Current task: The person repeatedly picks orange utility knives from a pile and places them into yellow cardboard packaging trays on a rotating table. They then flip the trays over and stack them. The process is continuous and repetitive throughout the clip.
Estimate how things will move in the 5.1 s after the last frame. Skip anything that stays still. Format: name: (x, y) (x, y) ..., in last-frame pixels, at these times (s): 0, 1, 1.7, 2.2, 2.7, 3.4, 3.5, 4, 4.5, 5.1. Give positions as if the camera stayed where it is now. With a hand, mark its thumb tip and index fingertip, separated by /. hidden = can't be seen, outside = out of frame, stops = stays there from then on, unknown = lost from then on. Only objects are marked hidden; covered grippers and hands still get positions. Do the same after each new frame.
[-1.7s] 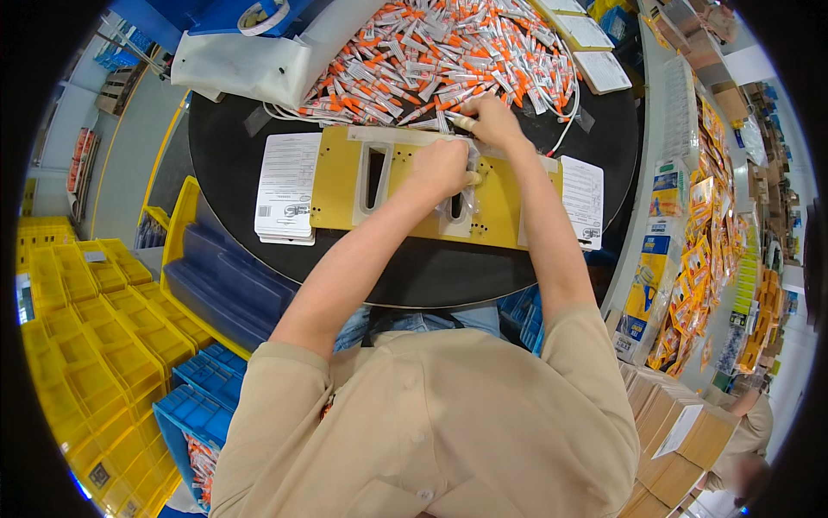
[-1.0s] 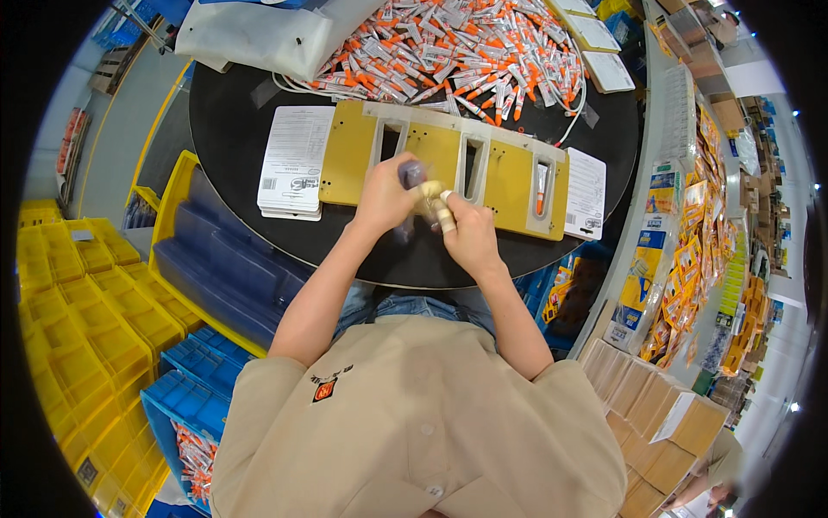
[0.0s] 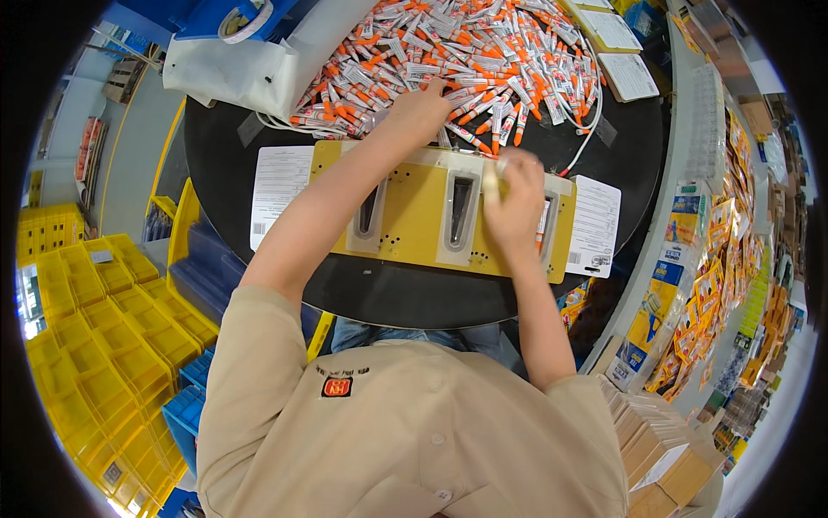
yellow three-slot tray: (442, 207) (442, 207) (442, 207) (442, 207) (294, 190) hidden hidden hidden hidden hidden
yellow three-slot tray: (605, 23) (605, 23) (605, 23) (605, 23) (630, 116) (472, 211) (451, 214) (433, 210) stops
stack of white printed cards: (278, 189) (278, 189) (278, 189) (278, 189) (206, 128) hidden hidden hidden hidden hidden
stack of white printed cards: (594, 227) (594, 227) (594, 227) (594, 227) (425, 283) (198, 118) (197, 110) hidden hidden hidden
stack of white printed cards: (627, 76) (627, 76) (627, 76) (627, 76) (603, 197) (310, 215) (292, 208) (271, 202) stops
stack of white printed cards: hidden hidden hidden hidden hidden (611, 198) (599, 214) (591, 225) stops
stack of white printed cards: hidden hidden hidden hidden hidden (616, 49) (621, 64) (626, 76) stops
white printed backing card: hidden (284, 197) (347, 208) (330, 198) (237, 139) hidden hidden hidden hidden hidden
white printed backing card: hidden hidden (409, 219) (420, 217) (281, 158) hidden hidden hidden hidden hidden
white printed backing card: hidden hidden (461, 219) (500, 239) (327, 223) hidden hidden hidden hidden hidden
white printed backing card: hidden hidden hidden hidden (626, 137) (389, 220) (363, 217) (345, 220) hidden hidden
white printed backing card: hidden hidden hidden hidden (626, 87) (477, 214) (453, 216) (405, 230) hidden hidden
white printed backing card: hidden hidden hidden hidden (622, 48) (553, 212) (533, 221) (444, 227) hidden hidden
clear plastic blister shells: hidden hidden hidden hidden (438, 216) (294, 247) (274, 236) (238, 214) (508, 328) (529, 222)
orange-capped glue tube: (507, 168) (476, 195) hidden hidden hidden hidden hidden hidden hidden hidden
orange-capped glue tube: (446, 93) (378, 187) hidden hidden hidden hidden hidden hidden hidden hidden
left hand: (430, 119)/(441, 110) (271, 197)/(254, 191) (358, 227)/(365, 169) (423, 249)/(438, 195) (445, 221)/(445, 199) (291, 228)/(289, 219) (271, 209)/(271, 208) (216, 183)/(228, 186) (495, 334)/(528, 310) (535, 233)/(519, 207)
right hand: (485, 169)/(497, 152) (605, 215)/(622, 210) (504, 214)/(523, 187) (625, 209)/(637, 217) (501, 308)/(492, 310) (559, 275)/(557, 279) (535, 288)/(542, 290) (467, 274)/(449, 248) (445, 202)/(451, 181) (549, 101)/(560, 100)

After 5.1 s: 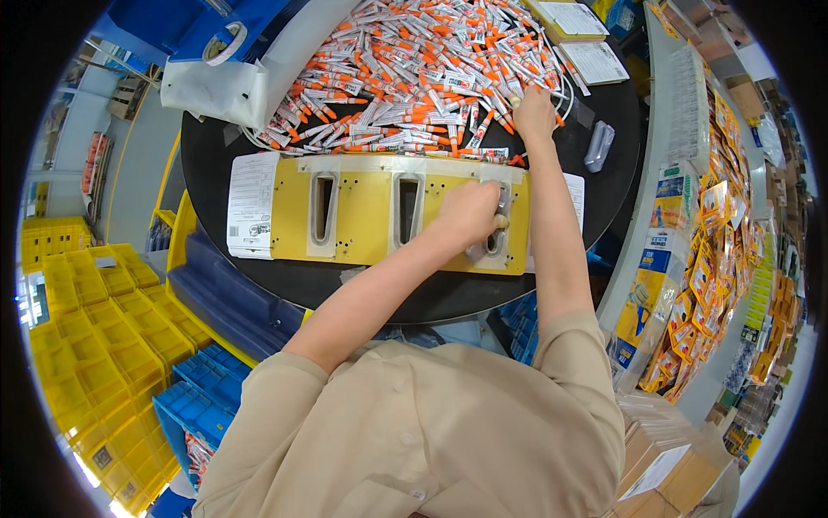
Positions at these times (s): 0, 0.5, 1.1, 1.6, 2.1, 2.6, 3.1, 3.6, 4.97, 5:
yellow three-slot tray: (569, 17) (569, 17) (569, 17) (569, 17) (569, 17) (569, 17) (569, 17) (569, 17) (472, 200) (461, 203)
stack of white printed cards: (252, 205) (252, 205) (252, 205) (252, 205) (252, 205) (252, 205) (252, 205) (252, 205) (192, 130) (192, 125)
stack of white printed cards: (595, 62) (595, 62) (595, 62) (595, 62) (595, 62) (595, 62) (595, 62) (595, 62) (319, 222) (306, 221)
white printed backing card: hidden hidden hidden hidden hidden hidden (244, 196) (307, 213) hidden hidden
white printed backing card: hidden hidden hidden hidden hidden (579, 202) (427, 207) (477, 230) hidden hidden
clear plastic blister shells: (495, 214) (440, 191) (379, 208) (331, 205) hidden hidden hidden hidden hidden hidden
orange-capped glue tube: (520, 98) (498, 210) hidden hidden (500, 217) (500, 217) (500, 217) hidden hidden hidden
orange-capped glue tube: hidden hidden (450, 145) (409, 212) (409, 212) (409, 212) hidden hidden hidden hidden
orange-capped glue tube: hidden hidden hidden hidden (386, 94) (336, 204) (336, 202) hidden hidden hidden
left hand: (502, 225)/(484, 200) (463, 211)/(447, 200) (386, 203)/(377, 191) (339, 198)/(312, 186) (381, 103)/(376, 94) (312, 215)/(328, 199) (226, 189)/(212, 181) (322, 234)/(321, 182) (307, 258)/(306, 255) (297, 251)/(296, 249)
right hand: (515, 96)/(527, 94) (498, 182)/(508, 170) (454, 155)/(453, 143) (479, 210)/(477, 185) (580, 222)/(593, 215) (594, 220)/(606, 214) (443, 206)/(467, 188) (520, 216)/(531, 190) (552, 263)/(553, 273) (541, 270)/(544, 278)

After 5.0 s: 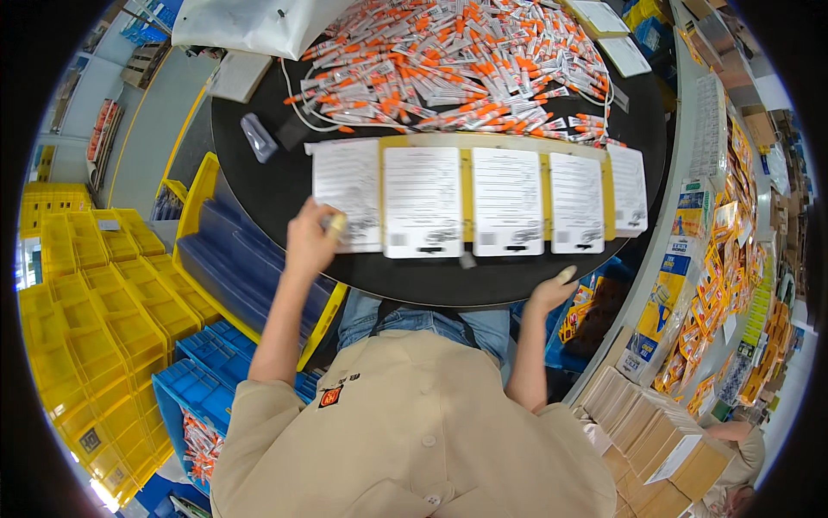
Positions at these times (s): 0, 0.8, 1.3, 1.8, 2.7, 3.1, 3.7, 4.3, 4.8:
yellow three-slot tray: (502, 194) (458, 188) stops
stack of white printed cards: (625, 56) (632, 82) stops
stack of white printed cards: (347, 194) (299, 159) stops
stack of white printed cards: (627, 190) (601, 212) stops
white printed backing card: (577, 203) (384, 199) (732, 246) hidden hidden hidden hidden hidden hidden
white printed backing card: hidden hidden hidden hidden hidden hidden (609, 211) (480, 193) (530, 215)
clear plastic blister shells: (331, 231) (310, 208) (537, 226) (526, 208) (427, 175) (390, 175) (389, 180) hidden hidden
orange-capped glue tube: hidden hidden hidden (593, 101) hidden hidden (552, 210) (552, 210) hidden
orange-capped glue tube: hidden hidden hidden hidden (509, 145) (476, 193) (476, 193) hidden hidden
orange-capped glue tube: hidden hidden hidden hidden hidden hidden (407, 89) (388, 174) (388, 174)
left hand: (343, 222)/(341, 220) (300, 174)/(312, 176) (550, 231)/(545, 208) (541, 210)/(528, 190) (440, 173)/(430, 167) (401, 167)/(372, 152) (405, 93)/(407, 83) (371, 151)/(377, 130) (273, 150)/(264, 145)
right hand: (574, 265)/(572, 275) (410, 246)/(399, 219) (692, 209)/(690, 208) (577, 106)/(584, 98) (511, 154)/(506, 137) (533, 198)/(533, 169) (616, 212)/(634, 210) (496, 190)/(509, 185) (543, 222)/(554, 199)

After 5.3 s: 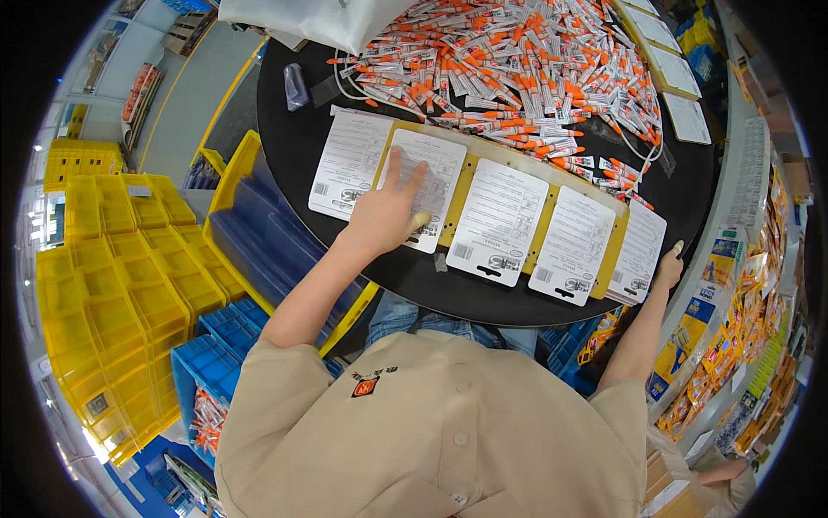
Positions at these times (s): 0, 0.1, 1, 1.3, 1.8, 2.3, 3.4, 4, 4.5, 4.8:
yellow three-slot tray: (660, 49) (664, 54) (623, 202) (536, 208) (517, 202) stops
yellow three-slot tray: hidden hidden hidden (662, 41) (675, 58) stops
yellow three-slot tray: (499, 212) (499, 212) (306, 78) hidden hidden hidden hidden hidden hidden hidden
stack of white printed cards: (687, 118) (687, 121) (513, 240) (384, 187) (360, 170) stops
stack of white printed cards: hidden hidden (702, 166) (661, 232) (650, 247) stops
stack of white printed cards: hidden hidden (655, 30) (685, 96) (690, 114) stops
stack of white printed cards: (638, 253) (637, 256) (298, 173) hidden hidden hidden hidden hidden hidden hidden
white printed backing card: hidden hidden (584, 223) (457, 199) (433, 193) hidden hidden hidden hidden hidden
white printed backing card: hidden hidden (640, 202) (539, 214) (498, 212) hidden hidden hidden hidden hidden
white printed backing card: hidden hidden (679, 192) (608, 233) (533, 227) hidden hidden hidden hidden hidden
white printed backing card: (420, 188) (418, 184) (303, 72) hidden hidden hidden hidden hidden hidden hidden
clear plastic blister shells: hidden hidden (380, 236) (360, 218) (325, 173) hidden (535, 211) (458, 181) hidden hidden
orange-capped glue tube: hidden hidden hidden hidden hidden hidden hidden (545, 197) (532, 224) (531, 223)
left hand: (418, 217)/(424, 164) (415, 202)/(422, 157) (406, 204)/(408, 202) (360, 206)/(362, 198) (313, 140)/(323, 142) (594, 295)/(606, 280) (553, 205)/(543, 195) (482, 170)/(472, 145) (528, 138)/(538, 129) (535, 125)/(545, 121)
right hand: (681, 242)/(678, 261) (680, 248)/(674, 264) (633, 286)/(644, 287) (594, 301)/(589, 304) (538, 274)/(541, 243) (611, 208)/(619, 192) (613, 199)/(613, 189) (565, 193)/(556, 180) (619, 236)/(649, 211) (550, 228)/(586, 185)

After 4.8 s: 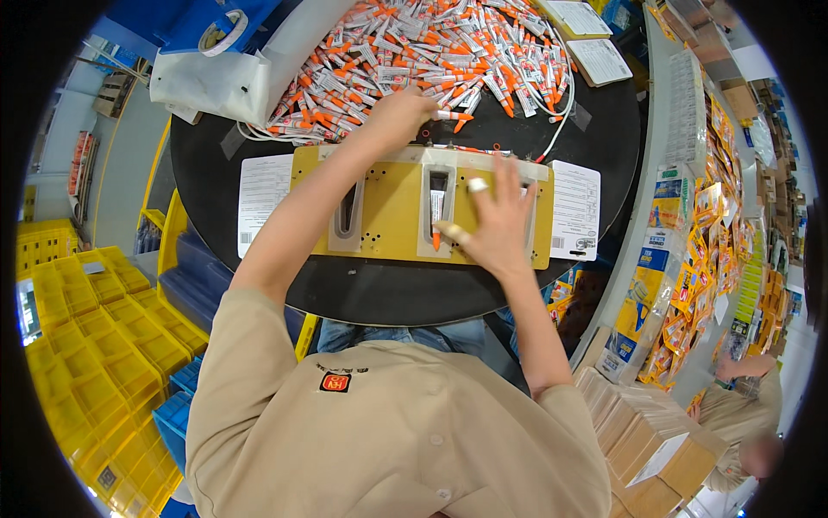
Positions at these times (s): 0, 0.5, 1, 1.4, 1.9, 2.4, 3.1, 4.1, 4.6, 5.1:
yellow three-slot tray: (422, 205) (422, 205) (422, 205) (422, 205) (422, 205) (294, 187) hidden hidden hidden hidden
yellow three-slot tray: (576, 16) (576, 16) (576, 16) (576, 16) (576, 16) (539, 73) (450, 207) (408, 208) stops
yellow three-slot tray: hidden hidden hidden hidden hidden hidden outside (569, 13) stops
stack of white printed cards: (263, 199) (263, 199) (263, 199) (263, 199) (263, 199) (188, 128) hidden hidden hidden hidden
stack of white printed cards: (574, 211) (574, 211) (574, 211) (574, 211) (574, 211) (408, 267) (186, 121) hidden hidden hidden
stack of white printed cards: (599, 61) (599, 61) (599, 61) (599, 61) (599, 61) (557, 180) (293, 223) (250, 203) stops
stack of white printed cards: hidden hidden hidden hidden hidden hidden (593, 192) (563, 221) stops
stack of white printed cards: hidden hidden hidden hidden hidden hidden (590, 40) (599, 66) stops
white printed backing card: hidden hidden hidden hidden hidden (589, 118) (373, 228) (296, 228) hidden hidden
white printed backing card: hidden hidden hidden hidden hidden (588, 65) (462, 217) hidden hidden hidden
white printed backing card: hidden hidden hidden hidden hidden (578, 29) (536, 209) (348, 241) (706, 243) hidden
white printed backing card: hidden hidden (275, 200) (334, 209) (324, 207) (234, 123) hidden hidden hidden hidden
white printed backing card: hidden hidden (485, 199) (424, 210) (424, 210) (272, 165) hidden hidden hidden hidden
white printed backing card: hidden (584, 203) (512, 204) (496, 216) (483, 227) (318, 220) hidden hidden hidden hidden
clear plastic blister shells: hidden hidden hidden hidden hidden hidden hidden (203, 287) (439, 232) (498, 221)
orange-capped glue tube: (446, 115) (356, 200) (361, 192) hidden hidden hidden hidden hidden hidden hidden
left hand: (423, 118)/(433, 111) (346, 184)/(357, 164) (260, 187)/(234, 166) (315, 206)/(305, 165) (344, 202)/(337, 165) (266, 271)/(257, 269) (257, 258)/(249, 256) (194, 269)/(189, 257) (455, 238)/(448, 199) (512, 218)/(481, 193)
right hand: (455, 218)/(483, 165) (583, 200)/(605, 194) (544, 209)/(554, 199) (514, 214)/(526, 190) (613, 194)/(620, 207) (496, 299)/(483, 308) (545, 271)/(543, 275) (376, 267)/(356, 249) (669, 218)/(667, 210) (520, 94)/(529, 89)

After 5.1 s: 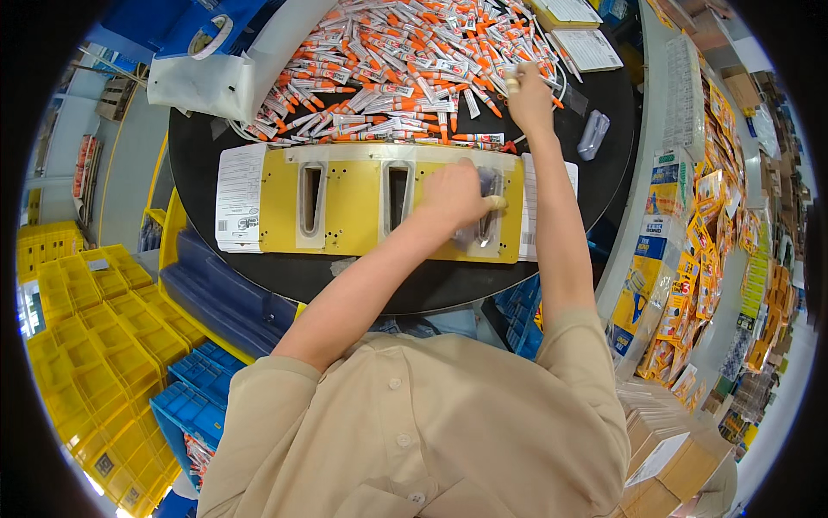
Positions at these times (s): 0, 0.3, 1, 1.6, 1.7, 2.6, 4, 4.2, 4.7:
round black rotating table: (404, 140) (404, 140) (404, 140) (404, 140) (404, 140) (404, 140) (400, 133) (393, 129) (387, 131)
yellow three-slot tray: (393, 201) (393, 201) (393, 201) (393, 201) (393, 201) (393, 201) (391, 193) (325, 182) (204, 128)
yellow three-slot tray: (564, 12) (564, 12) (564, 12) (564, 12) (564, 12) (564, 12) (568, 13) (568, 25) (545, 142)
stack of white printed cards: (239, 197) (239, 197) (239, 197) (239, 197) (239, 197) (239, 197) (239, 173) (204, 147) hidden
stack of white printed cards: (550, 207) (550, 207) (550, 207) (550, 207) (550, 207) (550, 207) (543, 224) (474, 243) (220, 194)
stack of white printed cards: (589, 51) (589, 51) (589, 51) (589, 51) (589, 51) (589, 51) (597, 75) (589, 106) (444, 217)
white printed backing card: hidden hidden hidden hidden hidden (240, 197) (294, 192) (242, 170) hidden
white printed backing card: hidden hidden hidden hidden hidden hidden (353, 204) (278, 198) hidden
white printed backing card: hidden hidden hidden hidden hidden (568, 193) (466, 217) (386, 219) (200, 131)
clear plastic blister shells: (481, 207) (407, 192) (326, 189) (317, 198) (317, 198) hidden hidden hidden hidden
orange-capped glue tube: (520, 80) (485, 207) (485, 207) (485, 207) (485, 207) (485, 207) hidden hidden hidden
orange-capped glue tube: hidden hidden (417, 167) (399, 198) (399, 198) (399, 198) hidden hidden hidden
left hand: (496, 204)/(464, 180) (425, 191)/(414, 171) (346, 179)/(335, 153) (318, 191)/(283, 174) (323, 188)/(287, 169) (327, 202)/(311, 180) (368, 232)/(371, 184) (321, 193)/(310, 148) (382, 275)/(388, 258)
right hand: (502, 80)/(513, 75) (498, 160)/(499, 152) (447, 148)/(435, 141) (533, 175)/(543, 158) (567, 188)/(590, 179) (586, 210)/(597, 200) (600, 218)/(591, 231) (548, 259)/(539, 265) (570, 228)/(586, 225)

